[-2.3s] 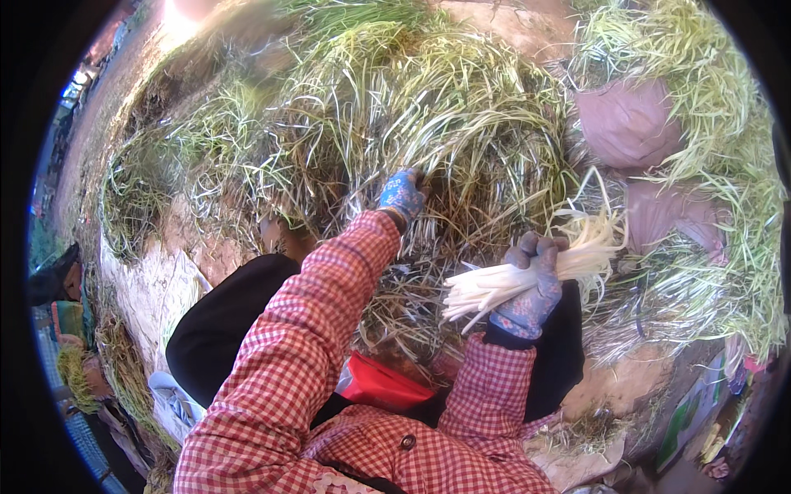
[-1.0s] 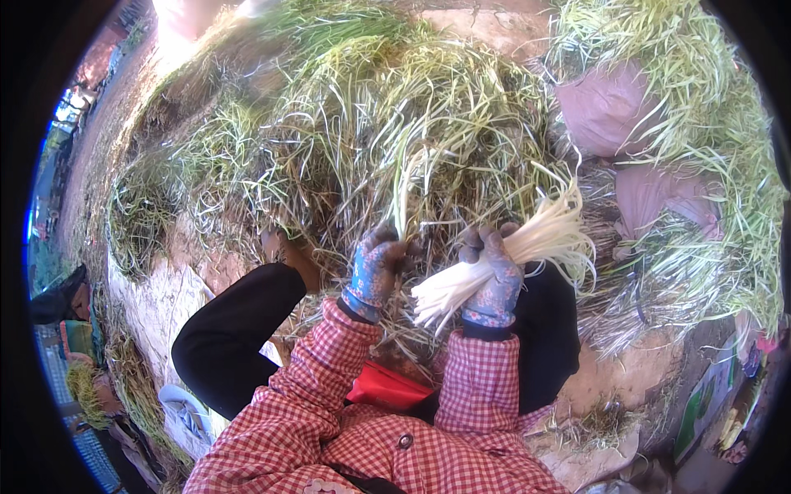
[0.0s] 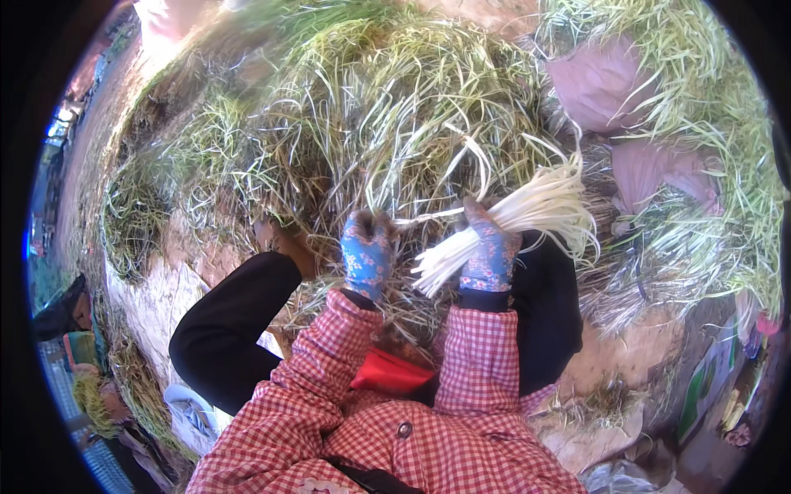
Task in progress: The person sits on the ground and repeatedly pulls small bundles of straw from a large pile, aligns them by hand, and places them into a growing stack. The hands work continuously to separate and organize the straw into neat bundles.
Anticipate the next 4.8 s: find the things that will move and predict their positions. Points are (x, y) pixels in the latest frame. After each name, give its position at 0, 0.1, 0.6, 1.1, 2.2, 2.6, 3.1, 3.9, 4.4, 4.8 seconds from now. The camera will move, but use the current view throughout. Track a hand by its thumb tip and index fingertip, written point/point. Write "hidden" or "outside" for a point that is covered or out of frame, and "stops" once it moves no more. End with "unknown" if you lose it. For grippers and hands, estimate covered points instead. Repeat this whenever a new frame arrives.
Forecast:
bundle of pale stalks: (501, 225) (507, 228) (562, 266) (550, 255) (525, 247) (518, 251) (510, 242) (510, 246) (511, 254) (500, 237)
pale yellow-green stalk: (460, 210) (459, 210) (514, 229) (510, 238) hidden hidden hidden hidden hidden hidden
pale yellow-green stalk: hidden hidden hidden hidden (410, 154) (399, 179) (376, 156) (437, 186) (376, 188) (420, 160)
left hand: (378, 213)/(381, 218) (351, 207)/(350, 215) (274, 186)/(261, 183) (424, 266)/(434, 240) (411, 225)/(391, 191) (417, 255)/(420, 248) (352, 199)/(344, 191) (419, 245)/(435, 248) (374, 249)/(360, 237) (400, 216)/(397, 209)
right hand: (467, 201)/(481, 203) (482, 199)/(495, 203) (593, 232)/(588, 218) (576, 222)/(570, 211) (564, 226)/(569, 200) (569, 231)/(568, 207) (555, 224)/(553, 206) (526, 224)/(534, 208) (543, 232)/(548, 213) (490, 215)/(502, 201)

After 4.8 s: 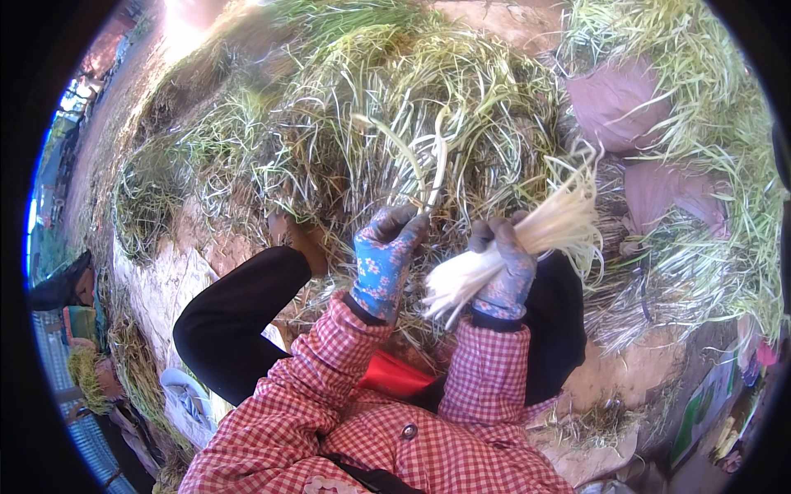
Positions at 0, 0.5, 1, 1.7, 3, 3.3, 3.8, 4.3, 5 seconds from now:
bundle of pale stalks: (513, 247) (518, 246) (507, 230) (507, 230) (561, 266) (557, 263) (523, 241) (507, 244) (514, 257)
pale yellow-green stalk: (440, 167) (426, 167) (478, 188) (480, 194) (493, 241) (483, 246) (518, 190) hidden hidden
pale yellow-green stalk: hidden hidden hidden hidden hidden hidden hidden (429, 157) (384, 139)
left hand: (417, 220)/(414, 213) (402, 237)/(405, 227) (433, 246)/(438, 238) (434, 243)/(434, 229) (320, 239)/(328, 238) (352, 268)/(345, 245) (458, 232)/(461, 215) (391, 188)/(388, 184) (384, 212)/(388, 182)
right hand: (504, 225)/(516, 212) (505, 217)/(518, 212) (464, 228)/(484, 207) (468, 222)/(481, 207) (593, 235)/(585, 225) (583, 236)/(580, 224) (530, 219)/(533, 197) (516, 229)/(529, 206) (527, 247)/(539, 218)

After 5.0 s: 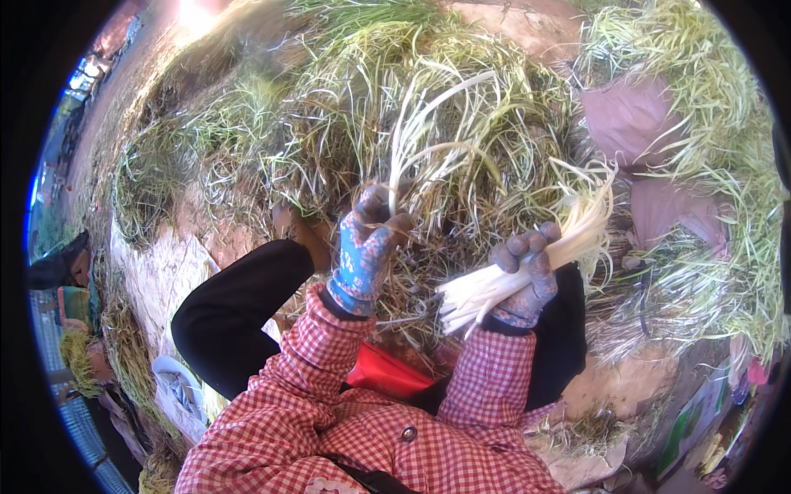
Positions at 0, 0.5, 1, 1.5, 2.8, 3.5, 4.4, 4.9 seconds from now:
bundle of pale stalks: (529, 267) (541, 265) (520, 235) (550, 257) (545, 246) (545, 251) stops
pale yellow-green stalk: (405, 138) (427, 153) (472, 163) (513, 223) (514, 229) (516, 232) stops
left hand: (401, 213)/(406, 183) (400, 206)/(396, 183) (442, 227)/(435, 223) (352, 201)/(353, 201) (474, 225)/(475, 227) (479, 243)/(481, 240) (475, 248)/(479, 247) (474, 259)/(480, 245)
right hand: (542, 258)/(556, 230) (552, 252)/(569, 230) (483, 227)/(496, 210) (550, 224)/(554, 224) (529, 221)/(534, 218) (531, 222)/(535, 222) (534, 224)/(537, 223) (526, 225)/(537, 222)

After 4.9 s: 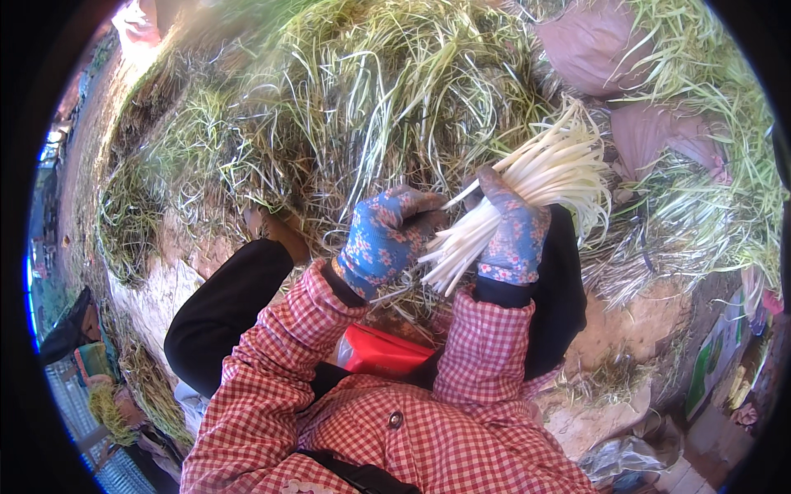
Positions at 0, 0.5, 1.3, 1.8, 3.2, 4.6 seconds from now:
bundle of pale stalks: (510, 200) (503, 189) (490, 186) (476, 185) (480, 181) (515, 205)
pale yellow-green stalk: (472, 188) (467, 171) (436, 140) (429, 139) (416, 211) (463, 227)
left hand: (435, 220)/(438, 203) (428, 211)/(431, 205) (410, 186)/(412, 174) (417, 179)/(422, 154) (299, 175)/(300, 160) (435, 263)/(439, 239)
right hand: (483, 172)/(498, 166) (459, 181)/(474, 173) (439, 185)/(453, 175) (423, 189)/(439, 173) (441, 172)/(450, 168) (486, 197)/(486, 181)

